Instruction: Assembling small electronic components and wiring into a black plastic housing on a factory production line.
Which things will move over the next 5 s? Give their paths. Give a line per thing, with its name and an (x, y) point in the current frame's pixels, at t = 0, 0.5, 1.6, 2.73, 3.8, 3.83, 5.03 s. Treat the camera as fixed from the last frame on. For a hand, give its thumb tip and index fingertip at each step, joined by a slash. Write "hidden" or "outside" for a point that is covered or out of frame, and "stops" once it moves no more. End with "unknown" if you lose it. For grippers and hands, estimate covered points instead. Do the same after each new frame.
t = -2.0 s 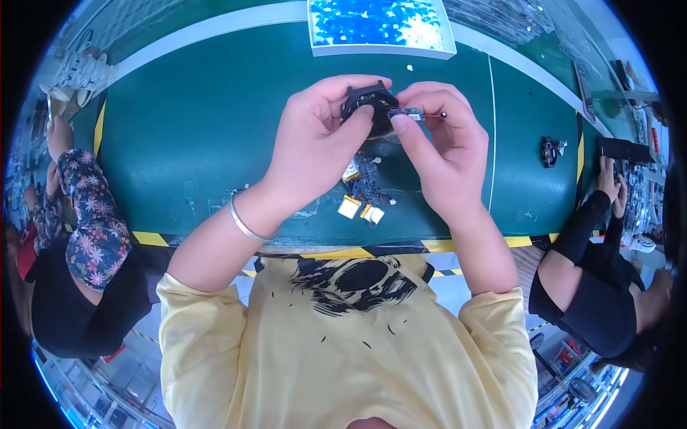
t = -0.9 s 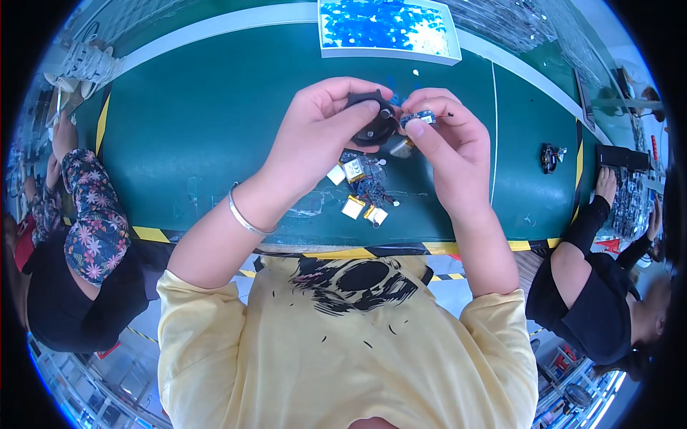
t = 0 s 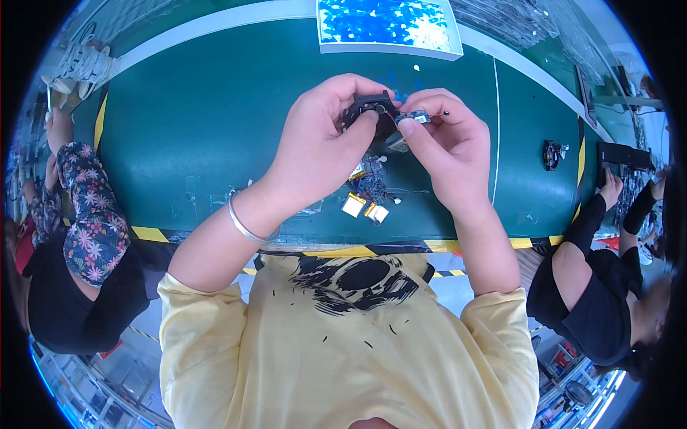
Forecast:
black round watch housing: (369, 115) (370, 113) (378, 110) (368, 119) (366, 141) (365, 145) (357, 123)
circuit board with wired battery: (413, 118) (416, 117) (414, 105) (403, 105) (365, 92) (365, 94) (352, 78)
left hand: (375, 112)/(388, 93) (376, 112)/(389, 96) (383, 118)/(393, 92) (369, 107)/(379, 102) (381, 111)/(387, 107) (385, 115)/(391, 111) (369, 90)/(369, 96)
right hand: (399, 128)/(405, 114) (401, 125)/(410, 116) (405, 106)/(404, 102) (404, 130)/(407, 120) (395, 132)/(398, 123) (399, 135)/(402, 126) (423, 121)/(423, 106)

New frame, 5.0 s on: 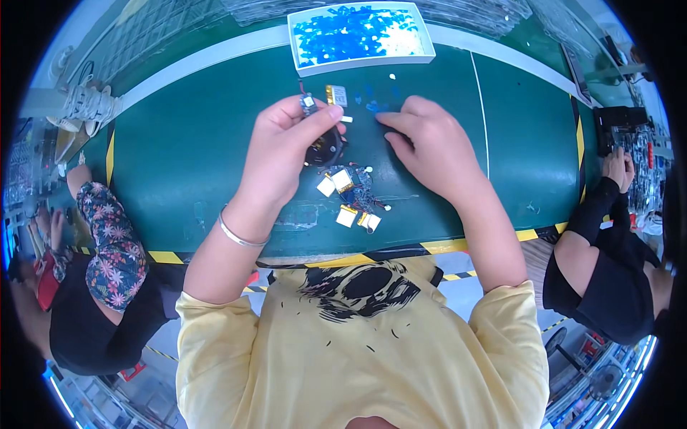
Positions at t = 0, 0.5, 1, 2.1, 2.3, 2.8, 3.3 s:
black round watch housing: (323, 145) (334, 160) (356, 152) (342, 146) (344, 161) (506, 131) (544, 126)
circuit board with wired battery: (310, 104) (325, 120) (369, 119) (357, 112) (372, 131) (530, 116) (552, 116)
left hand: (335, 109)/(337, 114) (346, 122)/(350, 125) (352, 147)/(366, 117) (340, 137)/(355, 113) (352, 137)/(362, 128) (372, 158)/(375, 134) (358, 199)/(365, 155)
right hand: (395, 128)/(393, 114) (365, 145)/(367, 122) (381, 143)/(384, 131) (377, 123)/(379, 115) (385, 123)/(383, 101) (534, 110)/(531, 112) (398, 87)/(398, 82)

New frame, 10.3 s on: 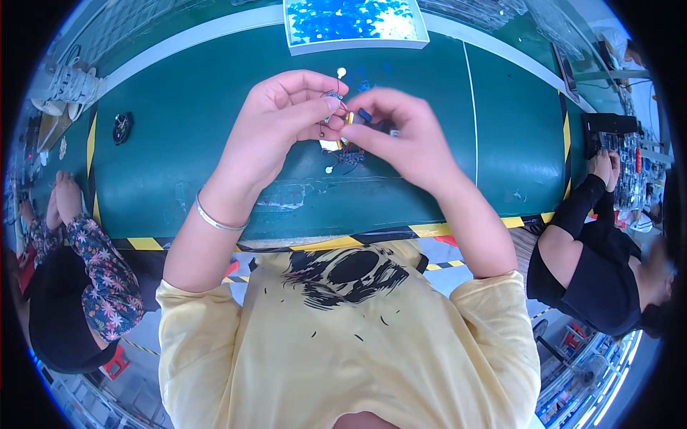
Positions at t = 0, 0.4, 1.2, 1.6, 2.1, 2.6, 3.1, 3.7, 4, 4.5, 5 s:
circuit board with wired battery: (335, 104) (325, 101) (344, 118) (356, 147) (366, 173) (366, 175) (366, 178) (374, 174) (380, 165) (381, 134) (413, 128)
black round watch housing: (122, 128) (122, 128) (122, 128) (122, 128) (122, 128) (122, 128) (122, 128) (122, 128) (122, 128) (122, 128) (147, 129)
left hand: (334, 100)/(343, 90) (316, 91)/(322, 82) (338, 110)/(343, 100) (359, 122)/(362, 123) (363, 155)/(367, 152) (362, 156)/(364, 155) (366, 161)/(370, 158) (369, 157)/(373, 152) (379, 155)/(376, 154) (362, 124)/(375, 122) (150, 120)/(139, 121)
right hand: (351, 130)/(352, 112) (371, 202)/(361, 188) (561, 406)/(575, 392) outside (371, 150)/(378, 139) (380, 270)/(376, 270) (469, 221)/(475, 204) (387, 154)/(398, 144) (442, 73)/(444, 67) (387, 140)/(391, 134) (408, 132)/(418, 124)

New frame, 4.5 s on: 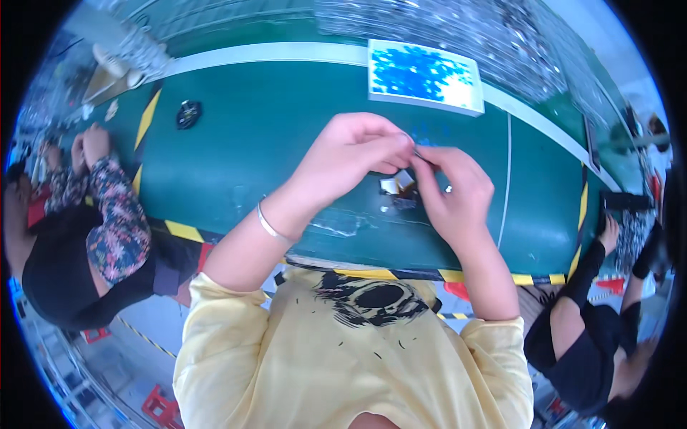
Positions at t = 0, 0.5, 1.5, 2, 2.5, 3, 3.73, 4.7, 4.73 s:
circuit board with wired battery: (414, 153) (441, 156) (442, 158) (440, 155) (439, 152) (448, 153) (343, 92) stops
black round watch housing: (189, 114) (212, 107) (413, 147) (415, 148) (401, 144) (409, 156) (334, 134) (345, 141) (346, 140)
left hand: (401, 141)/(410, 144) (213, 104)/(202, 102) (410, 148)/(421, 130) (415, 149)/(423, 129) (407, 136)/(412, 134) (406, 146)/(413, 144) (356, 120)/(363, 123) (362, 114)/(366, 118) (362, 114)/(366, 119)
right hand: (418, 160)/(422, 153) (435, 159)/(444, 153) (429, 157)/(440, 154) (431, 148)/(430, 151) (416, 155)/(430, 146) (429, 171)/(424, 148) (369, 108)/(377, 85) (375, 135)/(376, 125) (375, 135)/(377, 125)

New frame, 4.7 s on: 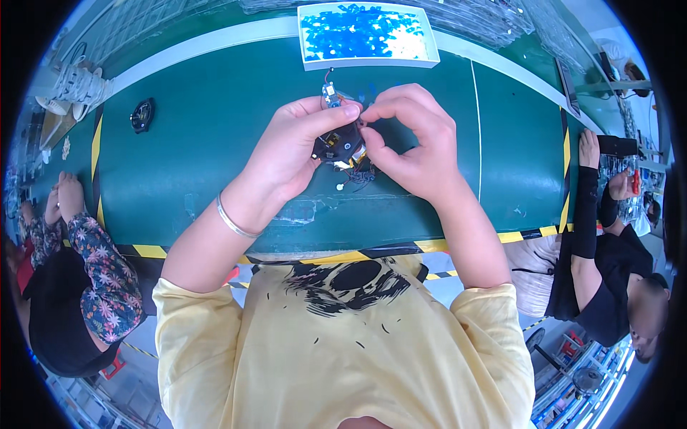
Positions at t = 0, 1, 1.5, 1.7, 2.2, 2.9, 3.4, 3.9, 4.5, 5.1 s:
circuit board with wired battery: (331, 94) (422, 119) (425, 119) (425, 117) (424, 136) (528, 149) (564, 157) hidden hidden hidden
black round watch housing: (338, 140) (388, 144) (384, 143) (383, 143) (380, 154) (491, 154) (554, 160) hidden hidden hidden
circuit board with wired battery: (404, 175) (404, 175) (404, 175) (404, 175) (404, 175) (404, 175) (406, 132) (373, 138) (374, 144) (379, 153)
left hand: (354, 107)/(358, 110) (401, 144)/(410, 116) (398, 152)/(409, 123) (396, 152)/(405, 123) (402, 143)/(409, 137) (407, 195)/(413, 180) (406, 184)/(410, 163) (414, 148)/(425, 147) (406, 153)/(420, 149) (410, 162)/(421, 158)
right hand: (373, 130)/(376, 120) (429, 138)/(434, 129) (414, 145)/(421, 141) (407, 142)/(413, 139) (420, 125)/(414, 116) (537, 121)/(549, 118) (442, 170)/(460, 168) (445, 138)/(442, 126) (425, 135)/(418, 127) (429, 147)/(437, 144)

